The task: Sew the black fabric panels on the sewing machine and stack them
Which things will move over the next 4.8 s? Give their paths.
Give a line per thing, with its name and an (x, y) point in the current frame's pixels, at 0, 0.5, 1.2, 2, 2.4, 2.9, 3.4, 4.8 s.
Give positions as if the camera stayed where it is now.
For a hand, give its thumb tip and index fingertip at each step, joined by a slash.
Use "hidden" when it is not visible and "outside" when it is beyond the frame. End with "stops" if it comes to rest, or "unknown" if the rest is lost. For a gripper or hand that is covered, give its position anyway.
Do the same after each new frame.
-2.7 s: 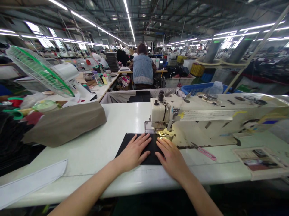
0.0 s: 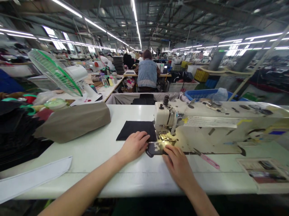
black fabric panel with olive backing: (75, 121) (75, 121) (74, 121) (76, 115) (145, 166) (151, 176) (149, 161) (147, 164)
left hand: (147, 144)/(150, 137) (111, 123)/(115, 122) (98, 119)/(96, 117) (86, 105)/(85, 107) (139, 182)/(144, 190) (129, 197)/(144, 179) (139, 154)/(139, 156) (132, 150)/(129, 155)
right hand: (165, 155)/(163, 149) (163, 160)/(163, 151) (163, 161)/(163, 151) (164, 159)/(163, 152) (164, 168)/(161, 154) (176, 194)/(163, 188) (166, 151)/(167, 143) (167, 158)/(163, 159)

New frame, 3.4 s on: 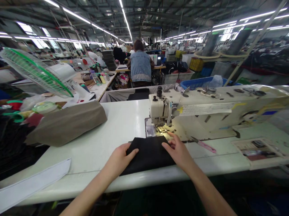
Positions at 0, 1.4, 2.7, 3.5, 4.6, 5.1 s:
black fabric panel with olive backing: (148, 154) (146, 156) (140, 156) (138, 142) (137, 124) (135, 121)
left hand: (138, 148)/(138, 150) (131, 145)/(128, 150) (156, 158)/(157, 142) (155, 149)/(158, 134) (152, 138)/(157, 132) (151, 133)/(155, 128)
right hand: (164, 142)/(165, 134) (165, 149)/(162, 150) (165, 154)/(159, 145) (160, 143)/(155, 136) (160, 137)/(157, 134) (163, 144)/(159, 138)

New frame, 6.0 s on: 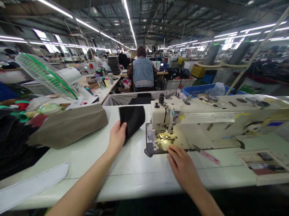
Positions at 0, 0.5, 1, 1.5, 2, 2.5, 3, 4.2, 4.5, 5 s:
black fabric panel with olive backing: (132, 120) (141, 151) (141, 151) (140, 150) (140, 149) (139, 136) (137, 128) (134, 103) hidden hidden
left hand: (127, 125)/(130, 120) (138, 160)/(147, 146) (153, 153)/(157, 142) (153, 151)/(158, 141) (152, 162)/(160, 153) (153, 153)/(159, 148) (151, 139)/(156, 135) (135, 133)/(134, 125) (95, 123)/(96, 123) (91, 121)/(92, 122)
right hand: (169, 156)/(166, 150) (150, 154)/(147, 143) (162, 153)/(158, 145) (162, 150)/(158, 144) (166, 161)/(160, 156) (163, 150)/(160, 148) (162, 146)/(159, 144) (171, 156)/(169, 148) stops

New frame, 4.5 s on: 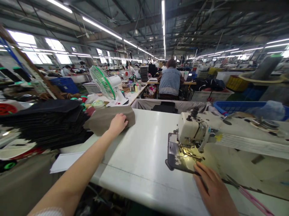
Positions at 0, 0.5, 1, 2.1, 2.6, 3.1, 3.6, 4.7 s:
black fabric panel with olive backing: (111, 120) (111, 118) (145, 129) (170, 165) (169, 171) (170, 171) (168, 170) (167, 173)
left hand: (127, 120)/(127, 121) (125, 118)/(124, 119) (142, 140)/(143, 143) (155, 154)/(152, 160) (154, 158)/(151, 163) (155, 157)/(152, 162) (154, 154)/(150, 158) (167, 169)/(169, 156)
right hand: (195, 177)/(194, 167) (195, 177)/(193, 166) (194, 174)/(193, 161) (188, 167)/(191, 157) (185, 172)/(180, 168) (187, 170)/(182, 167) (187, 170)/(181, 168) (176, 171)/(172, 159)

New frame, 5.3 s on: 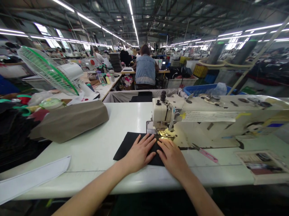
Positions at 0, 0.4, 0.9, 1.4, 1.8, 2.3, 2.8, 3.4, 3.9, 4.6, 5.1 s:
black fabric panel with olive backing: (139, 148) (138, 147) (138, 145) (139, 135) (138, 126) (137, 125) (137, 124) (133, 131) (141, 145) (140, 147) (140, 145)
left hand: (155, 154)/(157, 140) (155, 152)/(158, 139) (153, 156)/(160, 145) (153, 154)/(160, 147) (152, 139)/(157, 134) (152, 139)/(157, 134) (152, 138)/(157, 134) (137, 132)/(142, 129) (135, 152)/(142, 144) (154, 153)/(158, 139) (154, 151)/(158, 138)
right hand: (160, 150)/(156, 143) (160, 149)/(155, 141) (161, 153)/(157, 146) (161, 150)/(157, 145) (160, 143)/(157, 139) (162, 149)/(159, 142) (163, 150)/(159, 143) (169, 149)/(167, 145) (163, 150)/(160, 143) (163, 150)/(158, 144) (163, 148)/(157, 143)

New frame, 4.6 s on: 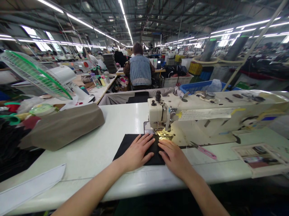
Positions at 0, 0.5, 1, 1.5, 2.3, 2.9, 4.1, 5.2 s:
black fabric panel with olive backing: (139, 149) (138, 147) (137, 146) (136, 129) (134, 126) (132, 129) hidden hidden
black fabric panel with olive backing: (65, 125) (65, 125) (65, 125) (65, 125) (65, 125) (65, 125) (59, 125) (60, 109)
left hand: (153, 154)/(157, 140) (153, 153)/(157, 139) (152, 169)/(162, 159) (150, 143)/(156, 138) (150, 138)/(155, 133) (143, 140)/(144, 130) (82, 122)/(80, 123) (69, 113)/(73, 114)
right hand: (162, 151)/(156, 145) (161, 149)/(156, 144) (164, 164)/(159, 158) (159, 142)/(158, 141) (163, 147)/(160, 144) (164, 148)/(160, 146) (162, 153)/(160, 147) (163, 150)/(160, 147)

